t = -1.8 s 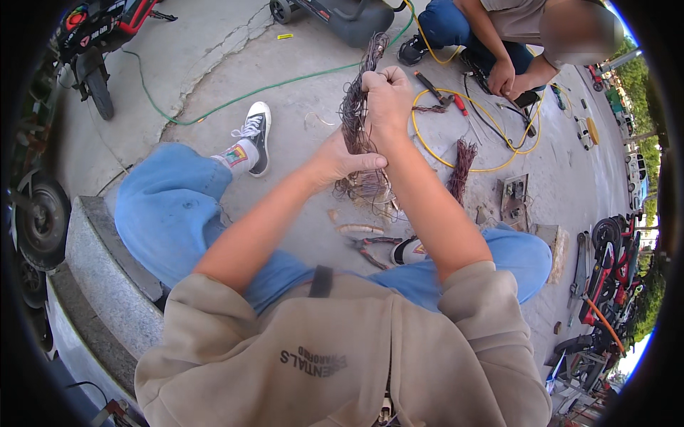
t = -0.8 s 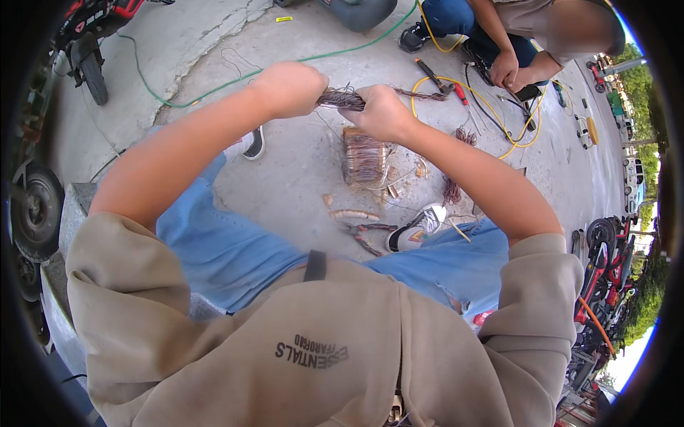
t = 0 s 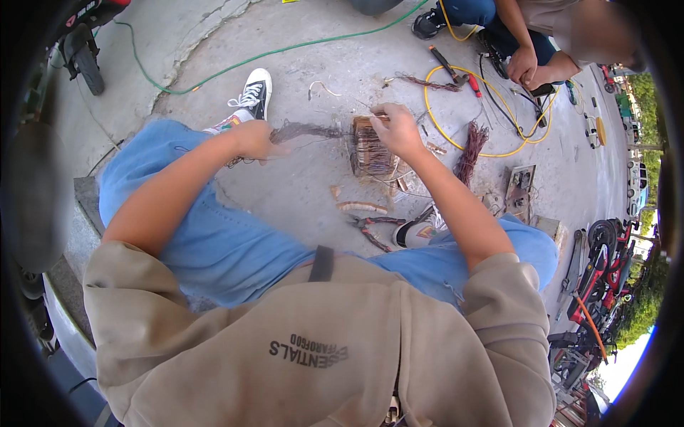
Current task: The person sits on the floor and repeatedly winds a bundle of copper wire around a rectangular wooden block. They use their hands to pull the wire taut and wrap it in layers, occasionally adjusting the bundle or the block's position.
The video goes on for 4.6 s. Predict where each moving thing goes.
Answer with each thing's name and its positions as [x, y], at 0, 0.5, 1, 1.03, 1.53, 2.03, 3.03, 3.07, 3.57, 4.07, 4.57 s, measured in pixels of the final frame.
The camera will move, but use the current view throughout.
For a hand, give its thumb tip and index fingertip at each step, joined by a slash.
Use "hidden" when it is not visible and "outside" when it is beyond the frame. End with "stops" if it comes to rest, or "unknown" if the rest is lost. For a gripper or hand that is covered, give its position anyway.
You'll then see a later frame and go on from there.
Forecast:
dark copper wire bundle: [286, 133] [292, 144] [334, 150] [336, 151] [337, 163] [406, 151] [395, 77] [385, 79] [333, 103] [310, 154] [315, 162]
wire-wrapped brown block: [372, 147] [372, 147] [387, 132] [387, 132] [385, 141] [387, 142] [394, 136] stops
left hand: [289, 150]/[267, 150] [303, 157]/[281, 161] [337, 163]/[323, 165] [339, 163]/[326, 165] [337, 169]/[336, 160] [343, 157]/[346, 159] [351, 107]/[360, 121] [341, 103]/[355, 115] [319, 113]/[343, 118] [315, 161]/[311, 163] [309, 172]/[314, 157]
right hand: [374, 121]/[376, 112] [406, 143]/[406, 148] [390, 141]/[384, 148] [390, 141]/[383, 148] [385, 151]/[386, 156] [420, 141]/[418, 149] [381, 60]/[382, 78] [374, 55]/[371, 74] [313, 87]/[324, 104] [399, 125]/[406, 129] [390, 131]/[389, 141]

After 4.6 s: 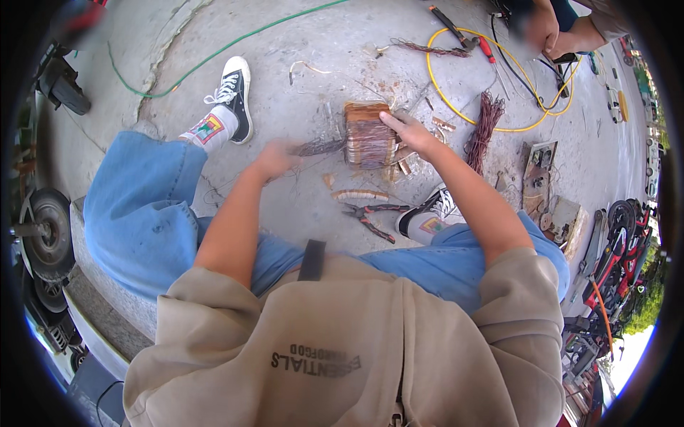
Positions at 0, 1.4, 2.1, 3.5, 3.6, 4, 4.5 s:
dark copper wire bundle: [305, 149] [467, 34] [229, 65] [325, 148] [327, 145] [327, 133] [395, 132]
left hand: [299, 162]/[303, 144] [381, 54]/outside [257, 42]/[246, 60] [321, 157]/[314, 148] [327, 151]/[321, 142] [336, 149]/[334, 132] [329, 128]/[327, 128]
right hand: [383, 111]/[387, 118] [495, 29]/[506, 49] [311, 166]/[298, 152] [382, 138]/[376, 130] [381, 137]/[375, 129] [389, 124]/[382, 126] [394, 122]/[395, 126]

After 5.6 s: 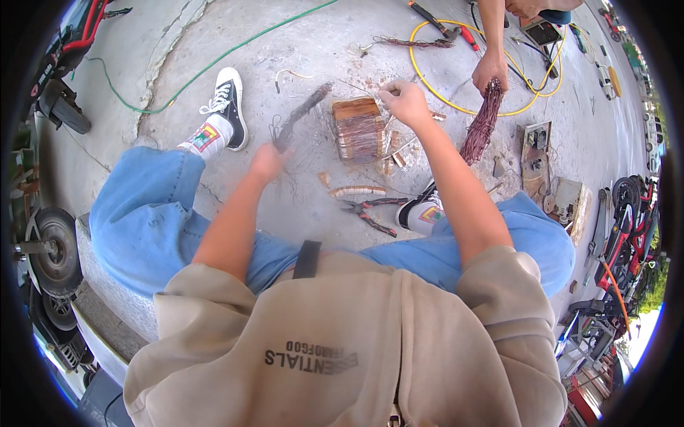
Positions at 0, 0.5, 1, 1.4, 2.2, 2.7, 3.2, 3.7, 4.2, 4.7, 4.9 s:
dark copper wire bundle: [289, 128] [312, 144] [310, 161] [303, 149] [327, 141] [405, 124] [451, 102] [503, 25] [333, 58] [271, 135] [278, 145]
left hand: [290, 149]/[276, 150] [329, 177]/[315, 154] [309, 188]/[308, 190] [298, 171]/[297, 143] [330, 137]/[328, 132] [333, 137]/[328, 138] [326, 113]/[318, 114] [406, 86]/[393, 103] [180, 99]/[187, 88] [268, 153]/[263, 141] [278, 156]/[270, 152]
right hand: [380, 94]/[382, 92] [353, 105]/[376, 108] [359, 94]/[372, 102] [359, 93]/[374, 101] [394, 125]/[395, 128] [383, 118]/[382, 124] [476, 95]/[477, 102] [578, 30]/[573, 38] [382, 49]/[377, 56] [318, 101]/[320, 112] [398, 81]/[395, 85]

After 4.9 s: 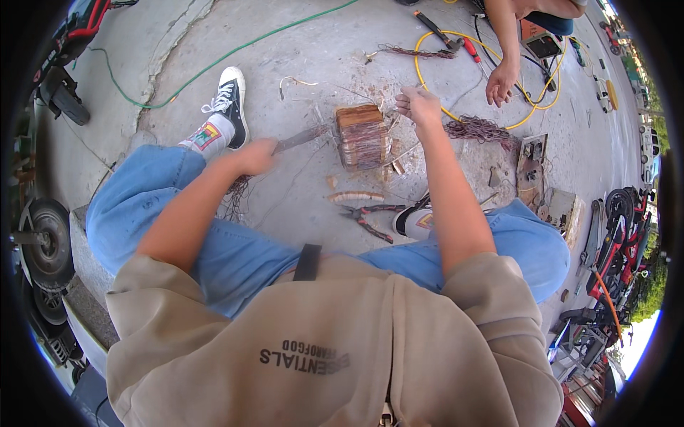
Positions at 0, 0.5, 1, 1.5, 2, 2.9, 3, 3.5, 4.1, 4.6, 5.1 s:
dark copper wire bundle: [280, 146] [325, 143] [392, 135] [391, 133] [520, 59] [564, 58] [528, 39] [325, 39] [272, 129] [278, 101] [327, 89]
left hand: [280, 158]/[271, 153] [327, 150]/[329, 147] [329, 130]/[316, 138] [333, 144]/[328, 139] [387, 109]/[369, 67] outside unknown
right hand: [403, 89]/[399, 93] [376, 127]/[370, 132] [408, 121]/[409, 129] [401, 123]/[403, 126] [579, 75]/[580, 83] [571, 71]/[562, 62] [541, 56]/[530, 51] [401, 33]/[389, 42] [365, 119]/[363, 117] [386, 100]/[393, 119] [348, 53]/[373, 85]

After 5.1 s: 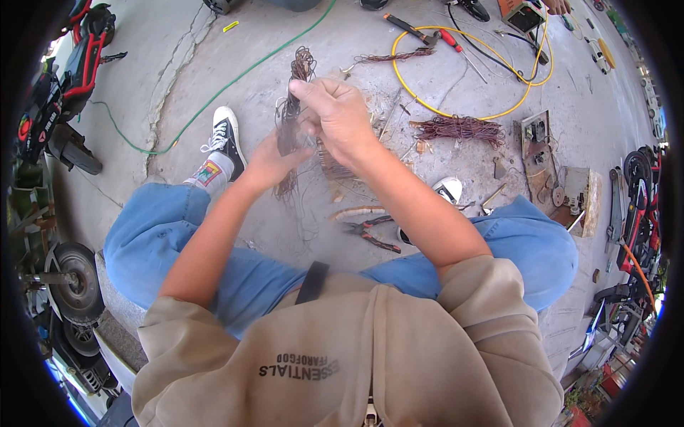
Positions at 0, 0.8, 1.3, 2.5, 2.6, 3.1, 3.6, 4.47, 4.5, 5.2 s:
dark copper wire bundle: [291, 120] [292, 173] [313, 184] [313, 176] [314, 176] [314, 161] [319, 159] [390, 144] [387, 146] [351, 80]
wire-wrapped brown block: [338, 160] [349, 155] [352, 152] [352, 149] [352, 149] [349, 150] [347, 154] stops
left hand: [310, 149]/[297, 141] [302, 189]/[289, 176] [322, 200]/[314, 197] [314, 206]/[300, 182] [314, 207]/[299, 181] [296, 174]/[297, 161] [327, 175]/[325, 152] [340, 154]/[328, 143] [343, 154]/[328, 141] [345, 163]/[328, 141]
right hand: [293, 85]/[323, 108] [343, 130]/[364, 138] [348, 121]/[365, 133] [346, 115]/[367, 128] [347, 115]/[368, 128] [359, 116]/[366, 127] [368, 129]/[367, 134] [382, 133]/[384, 139] [381, 136]/[381, 143] [363, 75]/[363, 64]

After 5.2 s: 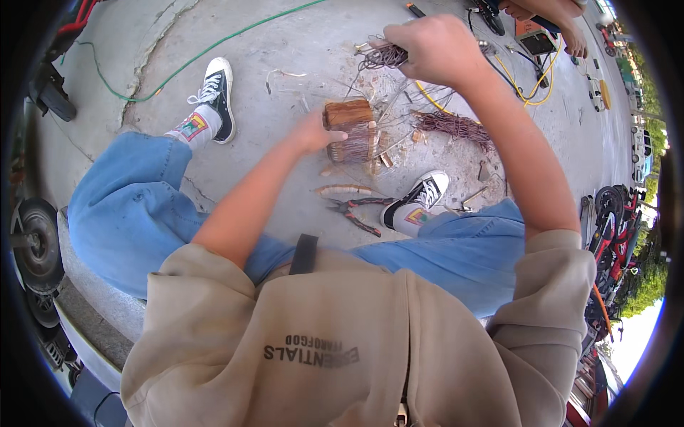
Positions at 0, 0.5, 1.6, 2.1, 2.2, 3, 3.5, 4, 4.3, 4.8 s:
dark copper wire bundle: [387, 56] [294, 80] [298, 117] [326, 82] [325, 82] [291, 113] [291, 103] [290, 106] [297, 106] [273, 76]
red and black pliers: [355, 212] [355, 212] [355, 212] [355, 212] [355, 212] [342, 205] [345, 208] [324, 170] [323, 162] [318, 188]
left hand: [346, 138]/[330, 112] [334, 135]/[344, 113] [295, 136]/[292, 134] [316, 103]/[313, 104] [317, 104]/[315, 105] [295, 139]/[291, 142] [300, 126]/[300, 130] [300, 132]/[302, 135] [304, 134]/[305, 138] [281, 94]/[270, 101]
right hand: [399, 55]/[404, 43] [233, 63]/[248, 47] [471, 123]/[473, 123] [468, 139]/[470, 139] [460, 179]/[461, 179] [351, 215]/[356, 198] [353, 222]/[344, 211] [323, 182]/[321, 163] [319, 168]/[319, 160] [315, 196]/[318, 186]

